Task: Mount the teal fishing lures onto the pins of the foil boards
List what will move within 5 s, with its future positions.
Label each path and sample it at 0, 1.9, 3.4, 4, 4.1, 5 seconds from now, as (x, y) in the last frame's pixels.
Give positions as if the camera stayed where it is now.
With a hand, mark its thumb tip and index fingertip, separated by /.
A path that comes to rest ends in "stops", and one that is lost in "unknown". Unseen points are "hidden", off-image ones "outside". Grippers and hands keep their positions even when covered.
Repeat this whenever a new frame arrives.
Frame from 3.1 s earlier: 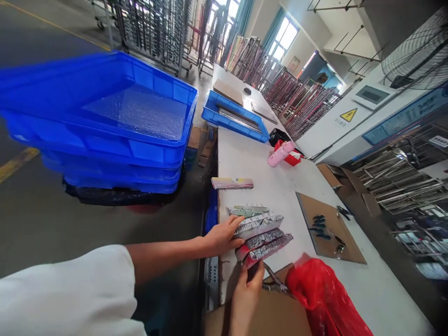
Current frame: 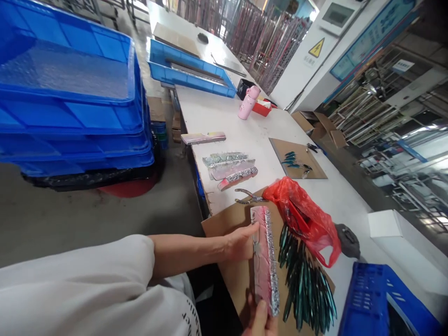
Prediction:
wide pink foil pin board: (264, 261) (247, 273) (248, 276) stops
teal fishing lure: hidden (297, 287) (303, 278) stops
left hand: (259, 225)/(272, 232) (266, 252)/(266, 255) (267, 260)/(262, 258) (267, 261)/(262, 258) stops

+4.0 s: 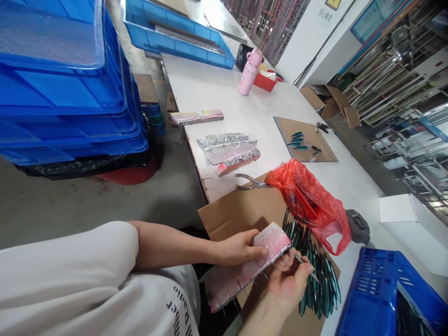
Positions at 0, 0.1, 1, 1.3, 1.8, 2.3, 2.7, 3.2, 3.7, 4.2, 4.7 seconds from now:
teal fishing lure: (305, 268) (306, 269) (305, 267) (306, 270) (311, 279) (308, 275) (306, 272) (320, 289) (317, 283) (308, 272) (296, 255)
left hand: (269, 253)/(264, 248) (269, 253)/(264, 248) (270, 256)/(264, 249) (269, 256)/(263, 249) (269, 259)/(261, 250) (269, 260)/(261, 251) (270, 260)/(262, 251) (268, 262)/(257, 252) (268, 258)/(261, 250) (270, 252)/(268, 245) (276, 239)/(278, 228)
right hand: (310, 265)/(303, 259) (309, 264)/(304, 259) (310, 265)/(305, 260) (310, 267)/(307, 262) (309, 272)/(309, 266) (310, 272)/(306, 266) (312, 272)/(306, 267) (307, 269)/(308, 269) (306, 265)/(310, 264) (302, 261)/(305, 258) (297, 252)/(294, 247)

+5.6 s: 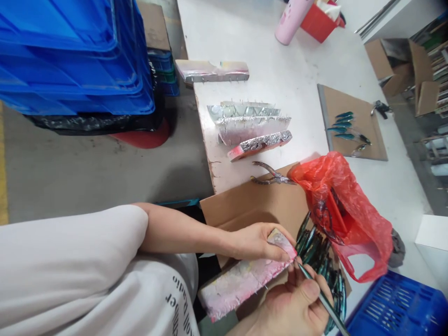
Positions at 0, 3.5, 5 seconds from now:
wide pink foil pin board: (248, 276) (248, 278) (238, 290)
left hand: (292, 263)/(295, 246) (292, 263)/(295, 248) (290, 263)/(288, 258)
right hand: (310, 278)/(320, 276) (309, 278)/(312, 266) (313, 282)/(310, 272)

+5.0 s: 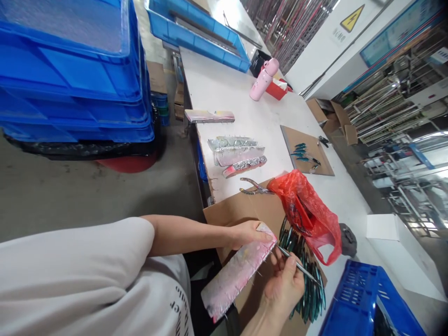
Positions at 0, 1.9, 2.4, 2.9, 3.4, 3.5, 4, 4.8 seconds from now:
wide pink foil pin board: (239, 272) (242, 268) (245, 265) (246, 263) stops
teal fishing lure: (298, 265) (298, 250) stops
teal fishing lure: hidden (295, 265) (294, 264) (289, 258) (288, 257) stops
left hand: (273, 240)/(273, 243) (271, 227)/(271, 235) (274, 229)/(271, 230) stops
right hand: (292, 257)/(290, 255) (282, 264)/(282, 263) (289, 256)/(288, 252) (285, 252)/(282, 248) (285, 253)/(282, 248) (284, 253)/(281, 247) (284, 251)/(283, 245) (284, 251)/(283, 244)

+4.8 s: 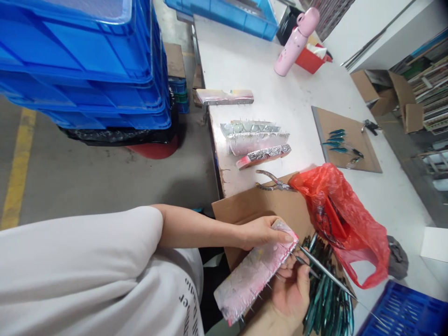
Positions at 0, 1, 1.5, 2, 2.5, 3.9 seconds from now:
teal fishing lure: (308, 268) (321, 277) (323, 276) (324, 276) (320, 276) (322, 281)

